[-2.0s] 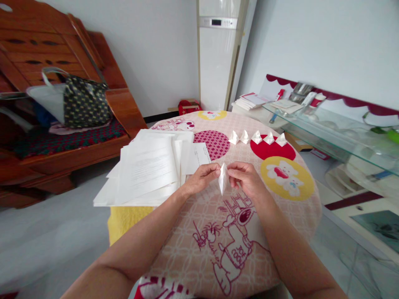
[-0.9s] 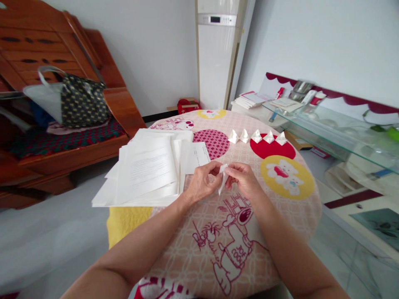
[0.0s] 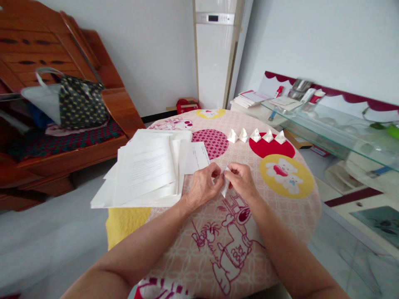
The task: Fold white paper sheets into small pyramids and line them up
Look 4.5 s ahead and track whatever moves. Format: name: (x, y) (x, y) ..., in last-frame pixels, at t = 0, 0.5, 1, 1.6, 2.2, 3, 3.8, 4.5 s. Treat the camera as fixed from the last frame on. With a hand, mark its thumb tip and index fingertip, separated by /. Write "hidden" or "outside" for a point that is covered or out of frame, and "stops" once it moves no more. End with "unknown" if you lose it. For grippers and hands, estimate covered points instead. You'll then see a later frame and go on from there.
folded white paper: (225, 183) (224, 180) (223, 182) (223, 178) (220, 170) (217, 184) (223, 180) (225, 180)
left hand: (221, 177)/(220, 178) (223, 169)/(218, 178) (224, 169)/(218, 179) (222, 167)/(218, 178) (213, 166)/(208, 173) (219, 169)/(213, 177) (226, 173)/(220, 177) (227, 175)/(223, 170)
right hand: (225, 174)/(231, 179) (225, 169)/(229, 177) (226, 166)/(230, 177) (231, 162)/(235, 172) (236, 159)/(233, 162) (223, 177)/(221, 173) (227, 171)/(226, 175) (227, 170)/(228, 173)

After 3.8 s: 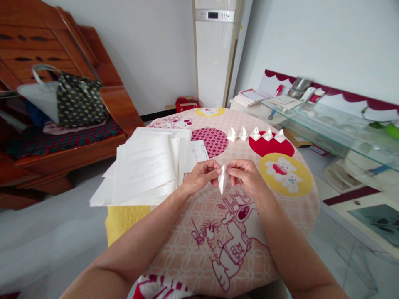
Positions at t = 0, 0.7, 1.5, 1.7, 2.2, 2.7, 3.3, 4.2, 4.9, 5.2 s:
folded white paper: (223, 179) (224, 179) (225, 177) (225, 177) (225, 177) (224, 178) (223, 178) (222, 165) stops
left hand: (225, 172)/(220, 175) (227, 173)/(223, 169) (224, 169)/(221, 167) (224, 169)/(221, 167) (224, 170)/(221, 166) (224, 169)/(220, 174) (223, 168)/(218, 172) (223, 170)/(220, 155) (224, 178)/(218, 151) (225, 172)/(222, 154)

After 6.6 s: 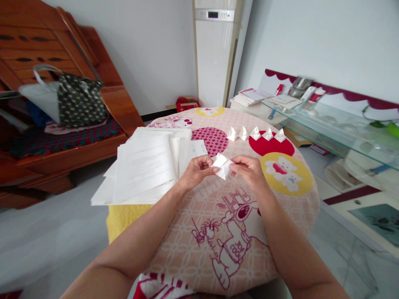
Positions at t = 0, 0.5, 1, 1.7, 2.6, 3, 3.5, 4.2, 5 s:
folded white paper: (222, 166) (221, 170) (219, 173) (219, 173) (218, 170) (222, 178) (230, 171) (226, 172) (226, 171)
left hand: (221, 170)/(211, 170) (220, 168)/(214, 168) (219, 166)/(212, 169) (219, 166)/(214, 161) (216, 162)/(212, 145) (222, 168)/(220, 153) (217, 171)/(219, 171) (224, 171)/(219, 175) (225, 172)/(217, 180)
right hand: (229, 166)/(228, 166) (225, 170)/(230, 173) (224, 169)/(229, 176) (223, 169)/(229, 176) (225, 167)/(227, 175) (222, 169)/(222, 174) (233, 163)/(232, 166) stops

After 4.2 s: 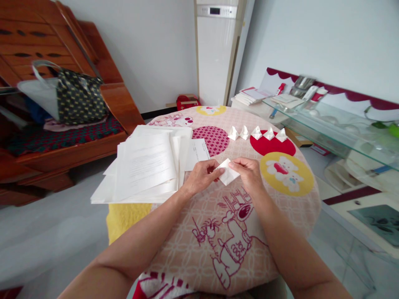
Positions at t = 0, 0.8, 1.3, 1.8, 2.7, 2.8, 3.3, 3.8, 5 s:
folded white paper: (228, 172) (227, 171) (220, 174) (214, 166) (221, 177) (219, 171) (221, 173) (221, 178) (222, 178)
left hand: (225, 170)/(220, 175) (227, 172)/(218, 179) (224, 170)/(219, 175) (215, 161)/(210, 168) (221, 169)/(215, 174) (217, 165)/(212, 169) (222, 181)/(216, 185) (213, 174)/(214, 177) (217, 183)/(220, 183)
right hand: (230, 164)/(230, 168) (231, 162)/(231, 166) (221, 168)/(223, 173) (217, 176)/(221, 181) (224, 173)/(226, 178) (223, 173)/(224, 177) (226, 171)/(228, 173) (227, 172)/(225, 175) (228, 180)/(230, 188)

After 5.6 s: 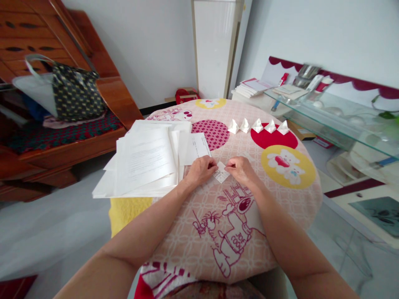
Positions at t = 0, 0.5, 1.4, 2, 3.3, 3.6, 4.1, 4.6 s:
left hand: (215, 167)/(215, 169) (214, 166)/(215, 168) (215, 165)/(214, 168) (214, 165)/(214, 165) (217, 170)/(224, 172) (217, 170)/(223, 172) (217, 169)/(225, 170) (216, 170)/(222, 167)

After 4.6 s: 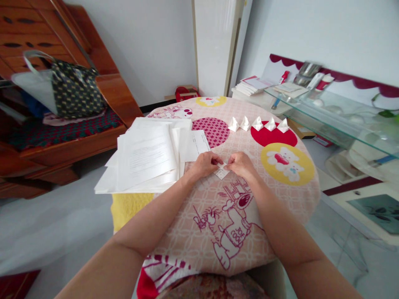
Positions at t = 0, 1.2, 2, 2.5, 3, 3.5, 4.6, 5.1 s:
folded white paper: (222, 170) (221, 165) (224, 164) (224, 164) (222, 160) (221, 171) stops
left hand: (216, 167)/(222, 164) (217, 160)/(215, 162) (224, 163)/(220, 164) (219, 158)/(215, 166) (212, 162)/(217, 161) (213, 177)/(216, 174) (214, 170)/(211, 173) (214, 170)/(211, 173)
right hand: (226, 168)/(228, 167) (225, 163)/(229, 166) (223, 165)/(223, 165) (223, 165)/(222, 166) (226, 160)/(224, 164) (227, 177)/(219, 177) (228, 170)/(230, 174) (227, 170)/(228, 174)

